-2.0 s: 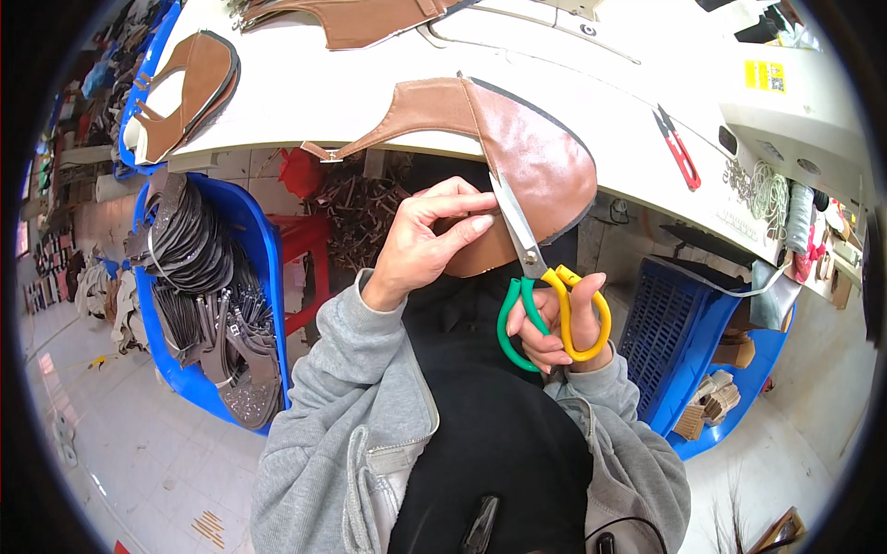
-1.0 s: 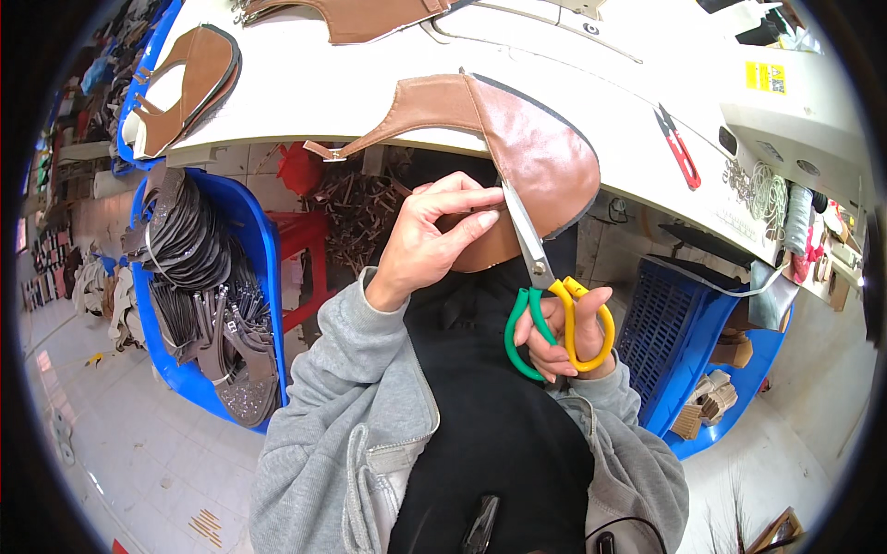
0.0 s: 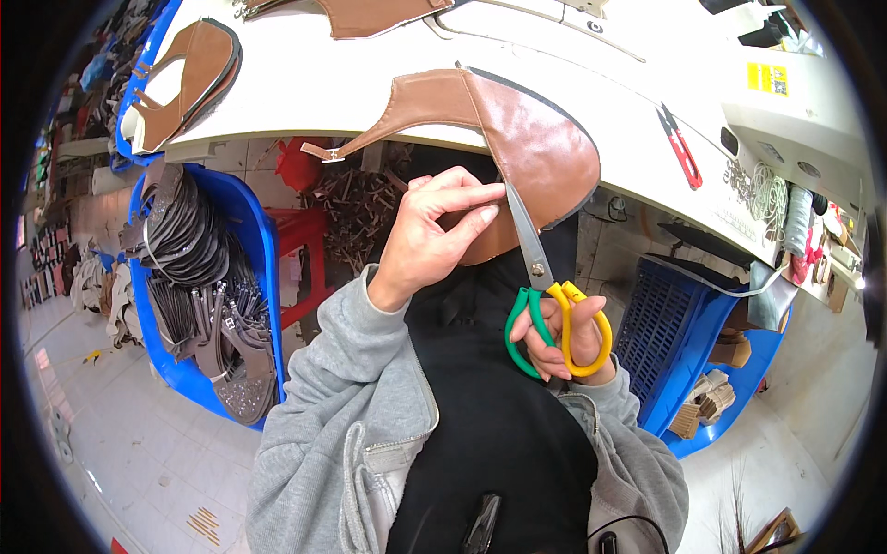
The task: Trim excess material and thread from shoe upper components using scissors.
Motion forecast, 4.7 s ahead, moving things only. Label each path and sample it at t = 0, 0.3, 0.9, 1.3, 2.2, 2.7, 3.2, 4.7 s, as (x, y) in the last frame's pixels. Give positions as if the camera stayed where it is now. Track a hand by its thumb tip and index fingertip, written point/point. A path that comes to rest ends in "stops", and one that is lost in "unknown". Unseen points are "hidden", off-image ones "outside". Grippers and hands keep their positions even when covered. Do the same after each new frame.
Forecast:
scissors with green and yellow handles: (542, 280) (550, 274) (553, 271) (554, 281) (551, 286) (548, 284) (554, 277) (535, 259)
left hand: (493, 215)/(502, 197) (492, 212)/(502, 189) (501, 177)/(506, 173) (502, 189)/(504, 183) (490, 212)/(471, 206) (485, 209)/(465, 202) (477, 203)/(466, 201) (482, 190)/(481, 187)
right hand: (606, 292)/(513, 340) (606, 270)/(540, 341) (606, 266)/(557, 340) (619, 281)/(534, 349) (626, 296)/(531, 353) (620, 287)/(529, 351) (621, 280)/(544, 344) (603, 280)/(516, 315)

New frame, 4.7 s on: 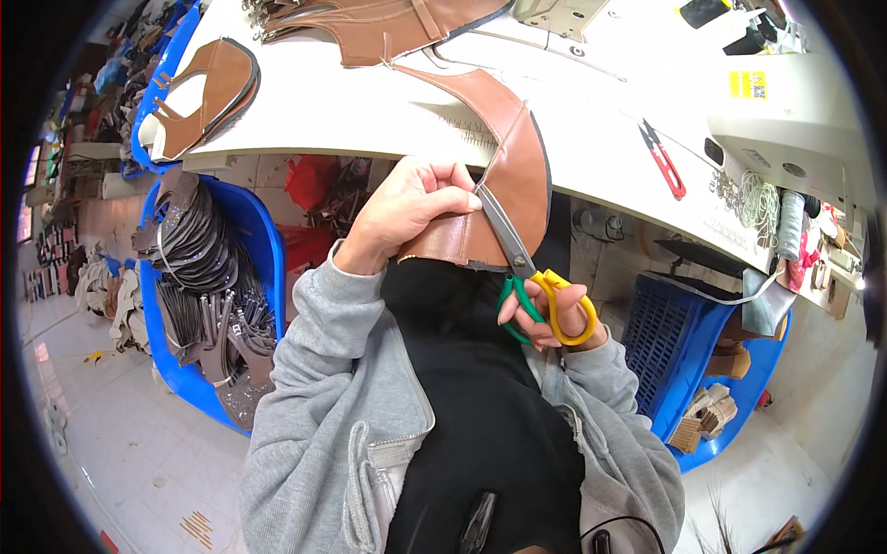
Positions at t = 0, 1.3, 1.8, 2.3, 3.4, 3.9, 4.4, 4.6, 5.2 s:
scissors with green and yellow handles: (525, 269) (527, 256) (529, 257) (566, 250) (637, 104) stops
brown leather shoe upper: (511, 177) (513, 166) (509, 171) (477, 146) hidden hidden hidden hidden hidden
left hand: (475, 204)/(474, 202) (470, 178)/(467, 183) (462, 184)/(463, 180) (433, 146)/(431, 146) unknown
right hand: (588, 285)/(510, 323) (531, 306)/(520, 288) (594, 240)/(528, 330) (618, 275)/(540, 290) unknown

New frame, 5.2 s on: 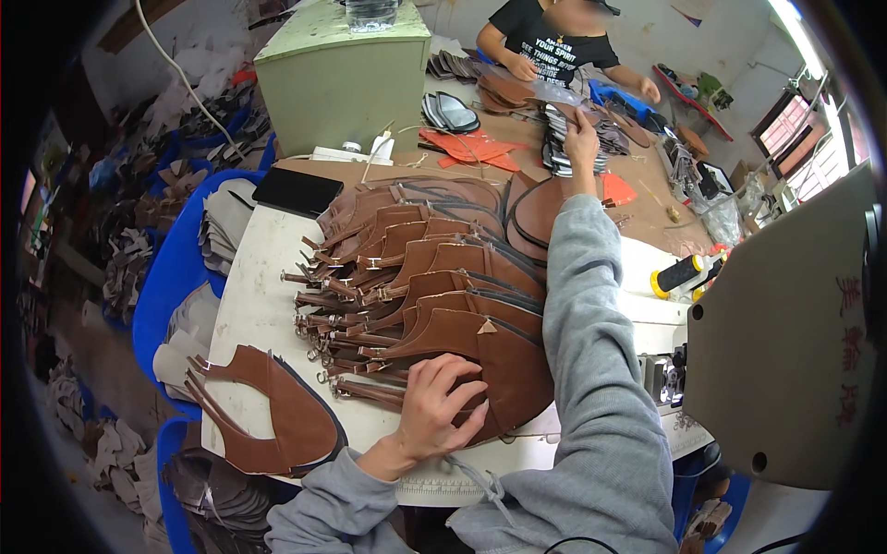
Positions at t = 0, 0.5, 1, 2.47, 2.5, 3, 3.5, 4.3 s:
brown leather shoe upper: (561, 94) (576, 98) (574, 91) (568, 50) (568, 50) hidden hidden hidden
left hand: (481, 407)/(482, 388) (479, 405)/(479, 388) (481, 405)/(481, 388) (482, 400)/(479, 387) (483, 399)/(480, 386) (476, 383)/(471, 377) (468, 366)/(458, 364) (484, 345)/(468, 351)
right hand: (568, 122)/(577, 106) (570, 110)/(582, 92) (580, 106)/(592, 87) (527, 95)/(536, 74) (522, 95)/(531, 74) (466, 210)/(453, 187) (616, 459)/(613, 452) (627, 442)/(630, 431)

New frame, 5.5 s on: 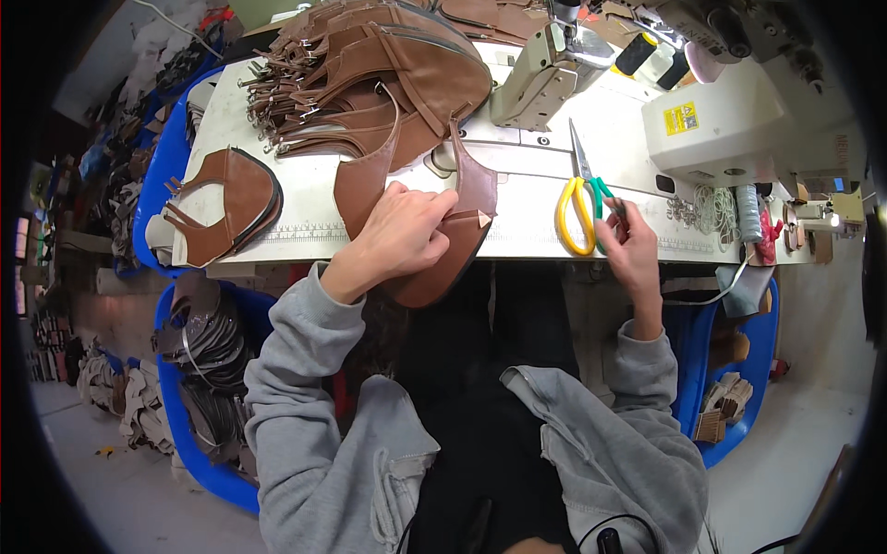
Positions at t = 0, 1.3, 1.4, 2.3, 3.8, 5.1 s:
brown leather shoe upper with rhinestone side: (432, 249) (389, 217) (391, 222) (394, 245) stops
red thread snips: (619, 215) (598, 232) (593, 231) (502, 245) (500, 244) (496, 249)
left hand: (433, 231)/(436, 217) (433, 231)/(438, 222) (430, 224)/(433, 214) (465, 246)/(457, 242) (470, 247)/(465, 248) (470, 245)/(462, 249)
right hand: (602, 225)/(606, 204) (593, 219)/(585, 207) (585, 223)/(580, 211) (504, 253)/(502, 239) (504, 253)/(506, 244) (501, 260)/(501, 246)

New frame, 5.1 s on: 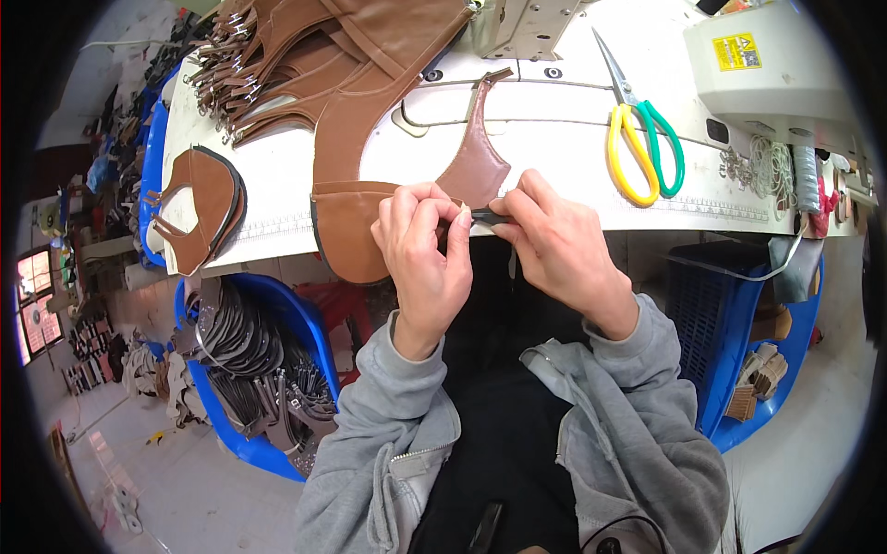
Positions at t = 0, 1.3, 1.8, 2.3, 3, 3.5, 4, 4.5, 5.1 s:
brown leather shoe upper with rhinestone side: (371, 227) (377, 225) (351, 248) (449, 319) (514, 116) (501, 68) (490, 55) (492, 48) (489, 55)
red thread snips: (499, 217) (591, 206) (640, 142) (685, 128) (702, 208) (674, 76) (663, 66) (662, 51) (668, 47)
left hand: (466, 213)/(456, 220) (446, 235)/(475, 196) (342, 205)/(360, 149) (406, 231)/(442, 171) (507, 23)/(544, 3) outside outside outside outside
right hand: (508, 230)/(506, 212) (596, 209)/(585, 179) (635, 145)/(640, 132) (672, 116)/(683, 106) (691, 151)/(699, 109) (681, 63)/(637, 3) (669, 59)/(630, 7) (680, 56)/outside (676, 45)/outside

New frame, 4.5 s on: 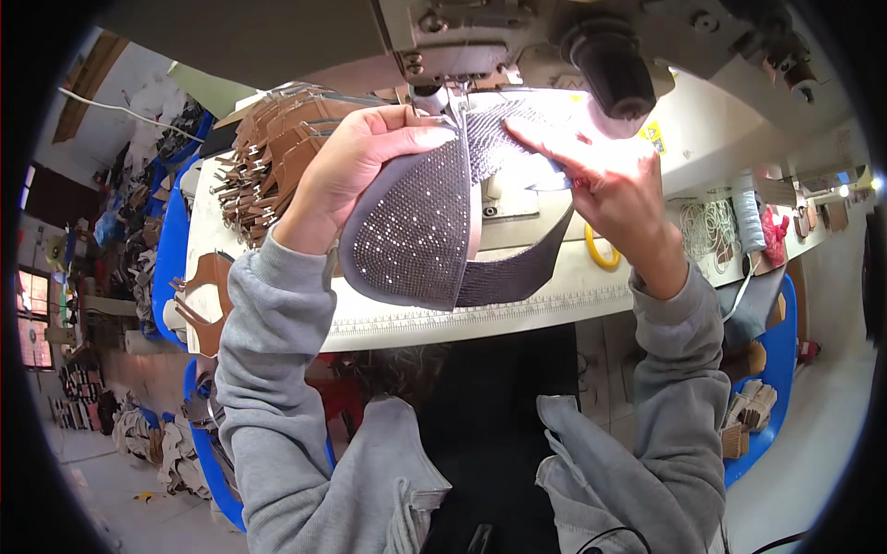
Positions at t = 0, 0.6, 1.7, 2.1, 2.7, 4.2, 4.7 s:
brown leather shoe upper with rhinestone side: (437, 215) (435, 220) (435, 204) (436, 192) (436, 197) (437, 327) (443, 323)
red thread snips: (565, 183) (570, 177) (569, 149) (566, 137) (566, 142) (532, 288) (475, 291)
left hand: (433, 133)/(444, 128) (438, 137)/(438, 134) (429, 124)/(439, 118) (423, 113)/(440, 101) (422, 120)/(434, 112) (447, 320)/(421, 295) (450, 320)/(424, 294)
right hand: (583, 180)/(542, 143) (579, 171)/(543, 144) (552, 155)/(558, 141) (557, 142)/(563, 137) (562, 144)/(553, 132) (516, 295)/(525, 274) (464, 296)/(479, 284)

